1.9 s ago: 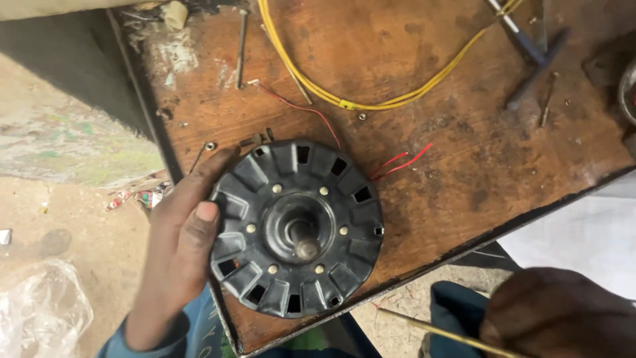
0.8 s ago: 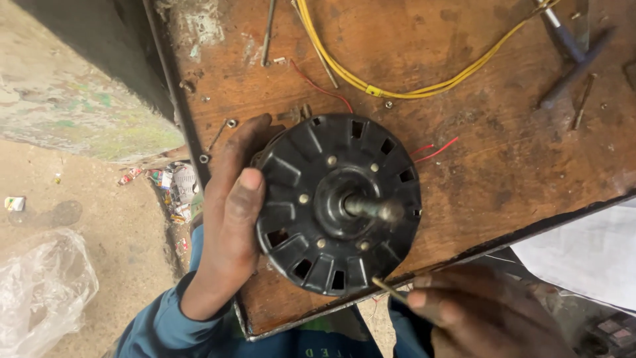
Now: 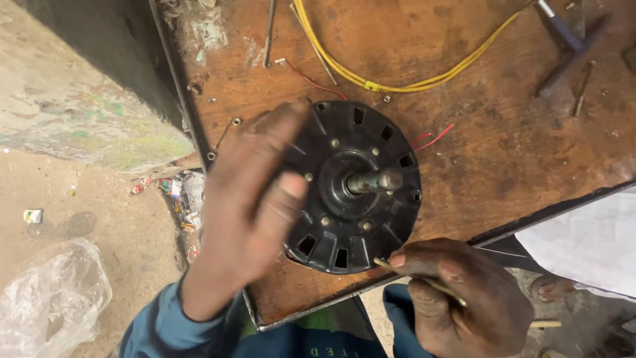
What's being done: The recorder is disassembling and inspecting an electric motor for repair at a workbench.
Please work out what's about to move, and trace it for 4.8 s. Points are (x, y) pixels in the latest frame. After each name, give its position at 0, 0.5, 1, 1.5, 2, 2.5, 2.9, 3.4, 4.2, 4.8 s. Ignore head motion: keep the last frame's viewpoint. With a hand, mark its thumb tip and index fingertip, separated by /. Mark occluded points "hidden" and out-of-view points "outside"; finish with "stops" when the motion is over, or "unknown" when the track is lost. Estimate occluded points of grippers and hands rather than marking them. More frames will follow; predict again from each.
black electric motor: (340, 187) (338, 200) (325, 195) (326, 193) (339, 188) (340, 192) (338, 188) (340, 188) (336, 193) (335, 191)
long brass bolt: (421, 279) (440, 256) (453, 239) (419, 276) (397, 260) (403, 256) (370, 281) (312, 310) (456, 289) (449, 286)
left hand: (288, 170)/(287, 107) (305, 128)/(340, 119) (276, 152)/(300, 108) (359, 208)/(356, 168) (368, 206)/(364, 172) (363, 205)/(360, 171) (367, 207)/(357, 179) (358, 210)/(350, 179) (359, 213)/(352, 182) (363, 209)/(356, 183)
right hand: (415, 285)/(450, 250) (374, 313)/(386, 291) (470, 211)/(493, 174) (413, 236)/(415, 209) (389, 270)/(394, 236) (399, 262)/(408, 226) (361, 291)/(375, 242) (318, 316)/(322, 270) (547, 308)/(525, 276) (445, 290)/(516, 254)

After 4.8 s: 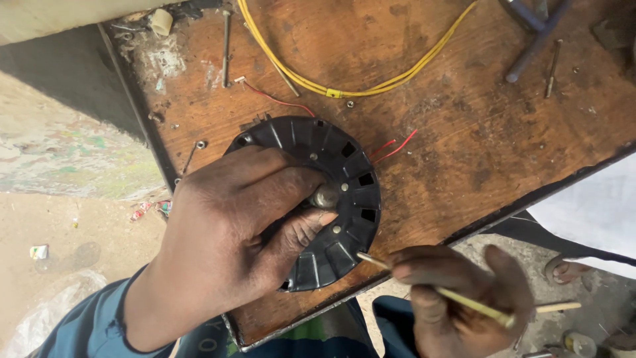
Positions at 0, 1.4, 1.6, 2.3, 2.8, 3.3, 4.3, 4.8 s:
black electric motor: (301, 203) (301, 201) (297, 201) (283, 205) (282, 208) (278, 211) (278, 210) (279, 224)
long brass bolt: (435, 288) (459, 204) (456, 191) (412, 199) (485, 170) (358, 134) (401, 131) (371, 142)
left hand: (332, 219)/(322, 192) (317, 216)/(304, 188) (318, 223)/(305, 192) (321, 230)/(308, 202) (311, 244)/(301, 206) (308, 252)/(299, 209) (309, 244)/(298, 205) (303, 262)/(296, 220)
right hand: (431, 293)/(502, 250) (465, 210)/(558, 157) (460, 202)/(539, 146) (414, 198)/(435, 162) (481, 175)/(517, 132) (361, 140)/(375, 86) (422, 147)/(456, 106) (389, 151)/(416, 87)

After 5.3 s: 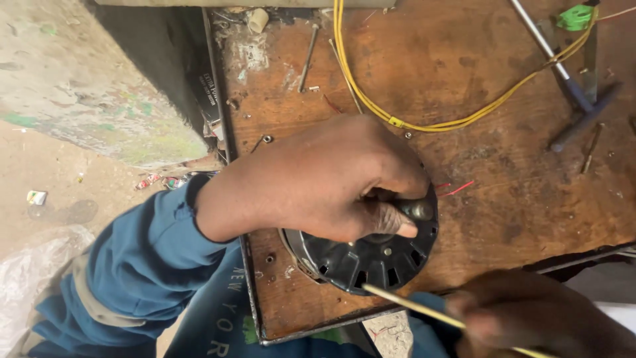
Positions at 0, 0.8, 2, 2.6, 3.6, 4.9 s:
black electric motor: (360, 229) (332, 242) (357, 212) (390, 199) (530, 185) (524, 187)
long brass bolt: (430, 201) (366, 269) (333, 304) (441, 256) (550, 278) hidden
left hand: (405, 234)/(392, 206) (406, 220)/(403, 200) (355, 232)/(366, 166) (349, 276)/(334, 148) (514, 231)/(543, 177) (514, 224)/(530, 168)

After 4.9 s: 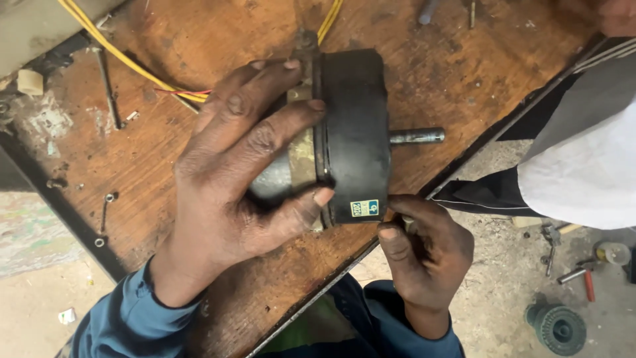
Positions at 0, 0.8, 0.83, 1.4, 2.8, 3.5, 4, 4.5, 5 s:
black electric motor: (320, 141) (323, 133) (324, 133) (315, 136) (319, 147) (312, 149) (310, 149) (312, 144) (312, 155)
long brass bolt: hidden hidden hidden (473, 209) (503, 252) (449, 214) (427, 227) (411, 236) (437, 215)
left hand: (334, 193)/(313, 114) (336, 190)/(311, 106) (336, 190)/(311, 106) (314, 192)/(289, 117) (311, 199)/(288, 120) (309, 205)/(291, 124) (308, 201)/(290, 122) (308, 200)/(290, 120) (310, 208)/(298, 127)
right hand: (385, 226)/(398, 203) (378, 204)/(383, 181) (377, 204)/(382, 180) (502, 216)/(520, 160) (600, 276)/(603, 265) (503, 232)/(500, 199) (468, 247)/(463, 218) (439, 254)/(441, 231) (448, 227)/(444, 207)

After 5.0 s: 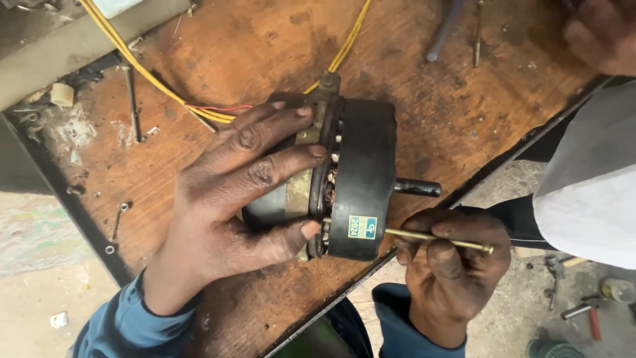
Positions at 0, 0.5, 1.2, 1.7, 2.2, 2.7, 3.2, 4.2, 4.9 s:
black electric motor: (326, 177) (320, 177) (329, 170) (330, 173) (333, 180) (331, 177) (339, 190) (348, 180) (341, 192)
long brass bolt: (438, 240) (437, 240) (432, 239) (437, 242) (436, 258) (435, 255) (417, 271) hidden hidden
left hand: (321, 225)/(315, 151) (317, 225)/(311, 151) (323, 219)/(319, 145) (322, 217)/(320, 147) (324, 224)/(328, 156) (322, 222)/(326, 154) (275, 211)/(352, 160) (305, 172)/(300, 121) (316, 218)/(281, 144)
right hand: (449, 253)/(446, 233) (448, 248)/(440, 228) (449, 248)/(453, 182) (484, 264)/(488, 231) (485, 289)/(473, 246) (467, 281)/(536, 215) (487, 336)/(463, 182) (529, 169)/(484, 66) (428, 178)/(440, 86)

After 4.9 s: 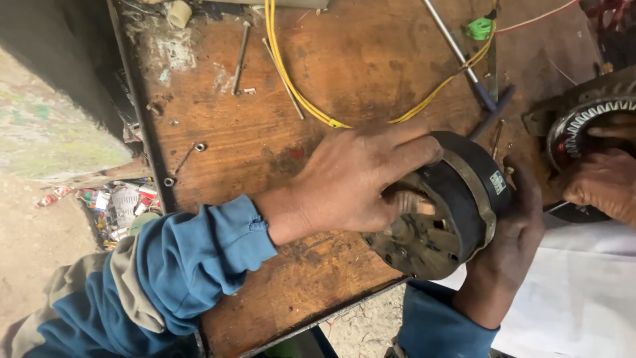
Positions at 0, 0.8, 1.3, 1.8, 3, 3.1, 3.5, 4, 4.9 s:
black electric motor: (437, 206) (454, 183) (459, 193) (468, 199) (462, 214) (460, 210) (442, 223) (444, 227) (448, 227)
long brass bolt: hidden hidden hidden hidden hidden hidden (521, 240) (489, 294) (451, 305)
left hand: (418, 217)/(434, 153) (477, 156)/(455, 116) (493, 183)/(493, 130) (503, 224)/(516, 159) (474, 250)/(488, 234) (470, 252)/(485, 227) (433, 185)/(453, 158) (414, 231)/(415, 161) (431, 280)/(431, 170)

